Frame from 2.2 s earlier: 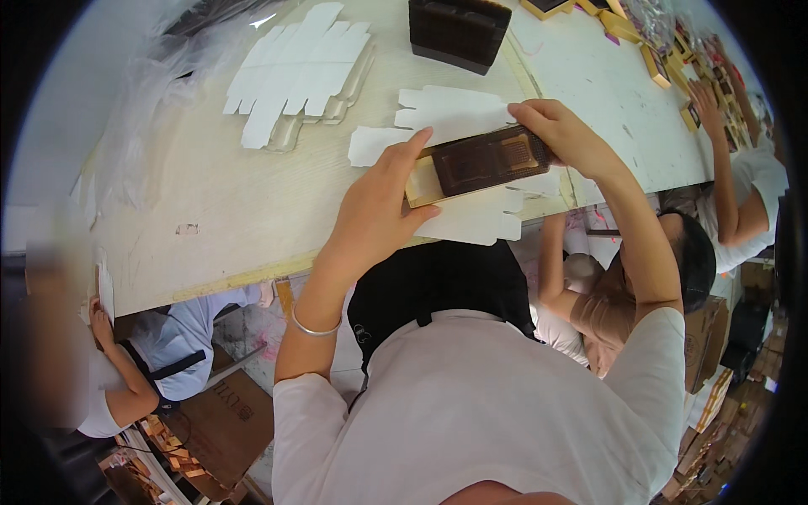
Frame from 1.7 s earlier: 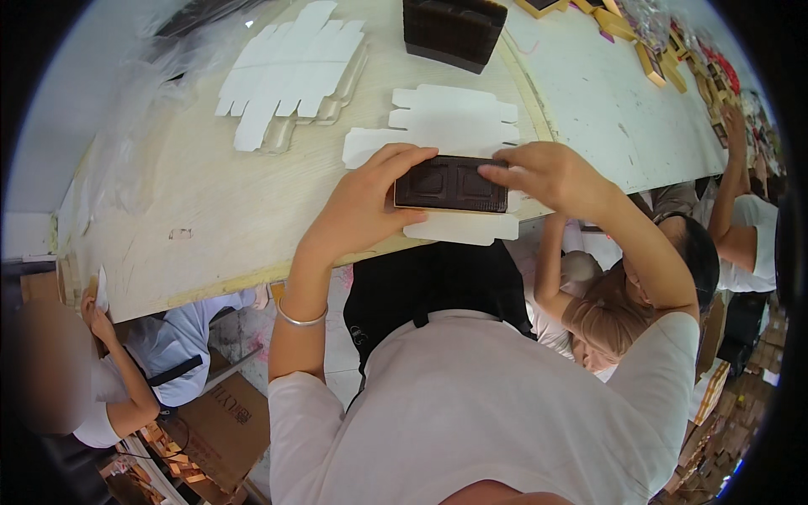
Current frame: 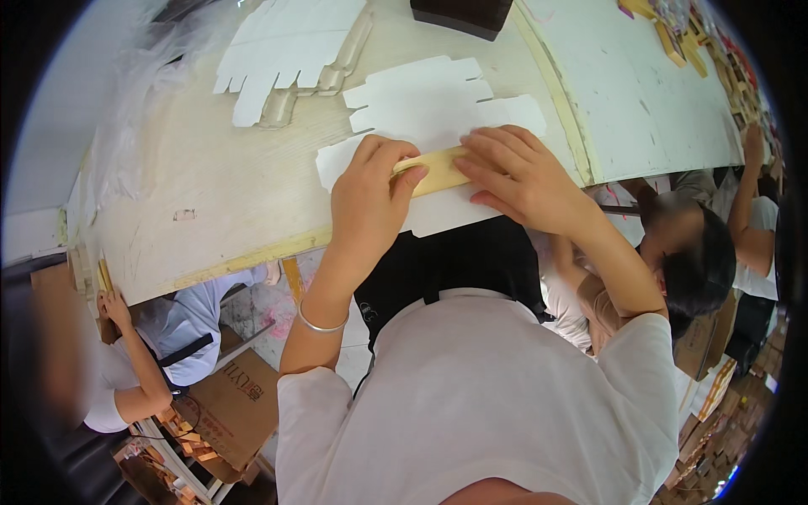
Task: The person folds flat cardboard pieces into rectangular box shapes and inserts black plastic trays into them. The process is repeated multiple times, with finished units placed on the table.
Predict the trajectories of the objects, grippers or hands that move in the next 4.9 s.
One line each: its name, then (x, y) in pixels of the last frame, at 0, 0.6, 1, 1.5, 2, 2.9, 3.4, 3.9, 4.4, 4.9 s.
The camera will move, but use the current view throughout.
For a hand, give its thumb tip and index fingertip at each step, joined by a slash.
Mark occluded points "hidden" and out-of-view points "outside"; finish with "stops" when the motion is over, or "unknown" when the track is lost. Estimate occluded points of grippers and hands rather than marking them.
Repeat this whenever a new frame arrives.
white and gold folding cardboard box: (432, 141) (432, 136) (431, 149) (424, 176) (434, 158) (432, 152) (447, 152) (445, 145) (432, 162) (435, 145)
left hand: (423, 170)/(413, 157) (425, 180)/(414, 171) (454, 194)/(392, 133) (389, 156)/(406, 50) (419, 193)/(409, 146) (417, 186)/(405, 175) (390, 168)/(419, 127) (438, 219)/(447, 185) (445, 228)/(434, 222) (455, 207)/(437, 176)
right hand: (480, 179)/(467, 157) (477, 172)/(468, 163) (480, 135)/(480, 140) (496, 243)/(481, 233) (424, 182)/(423, 170) (475, 162)/(461, 161) (438, 231)/(429, 215) (476, 202)/(476, 181) (496, 254)/(460, 224) (464, 211)/(465, 191)

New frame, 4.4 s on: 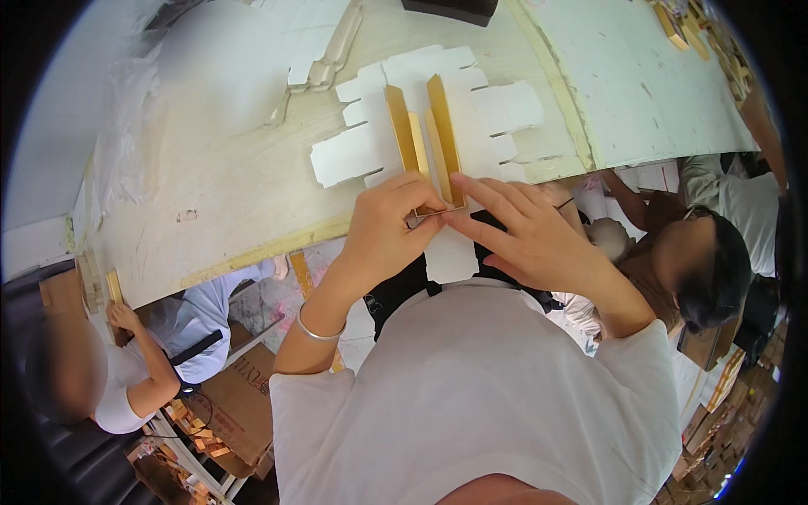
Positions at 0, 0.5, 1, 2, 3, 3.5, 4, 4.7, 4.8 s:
white and gold folding cardboard box: (428, 151) (429, 135) (432, 140) (432, 131) (429, 131) (428, 127) (421, 159) (433, 151) (426, 134)
left hand: (443, 218)/(431, 213) (451, 197)/(432, 166) (447, 206)/(435, 200) (447, 206)/(448, 172) (460, 196)/(446, 194) (454, 192)/(441, 171) (400, 135)/(396, 86) (381, 130)/(385, 111) (389, 140)/(387, 100)
right hand: (497, 243)/(457, 214) (461, 201)/(461, 180) (459, 211)/(455, 198) (488, 166)/(461, 127) (487, 222)/(487, 204) (469, 190)/(464, 177) (491, 190)/(479, 186) outside outside

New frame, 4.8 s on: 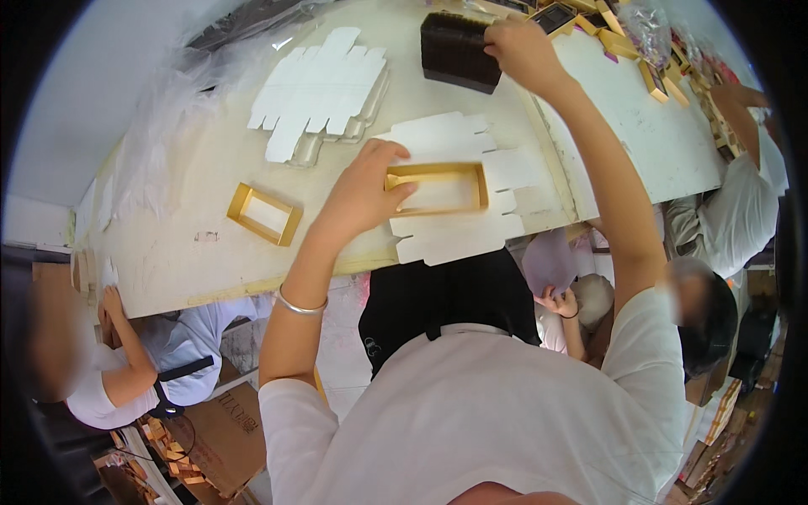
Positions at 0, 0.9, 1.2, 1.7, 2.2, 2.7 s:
white and gold folding cardboard box: (436, 189) (453, 207) (441, 209) (440, 211) (496, 92) hidden
black plastic tray: (460, 28) (452, 199) (441, 202) (441, 206) (495, 89) hidden
gold cardboard box: (265, 215) (265, 215) (265, 215) (265, 215) (265, 215) (317, 209)
left hand: (405, 192)/(405, 157) (422, 242)/(428, 176) (411, 239)/(423, 176) (416, 241)/(412, 167) (349, 208)/(310, 158) (347, 218)/(336, 181)
right hand: (488, 47)/(493, 43) (488, 170)/(474, 163) (499, 209)/(472, 194) (473, 241)/(455, 193) (552, 116)/(536, 74) (504, 53)/(504, 46)

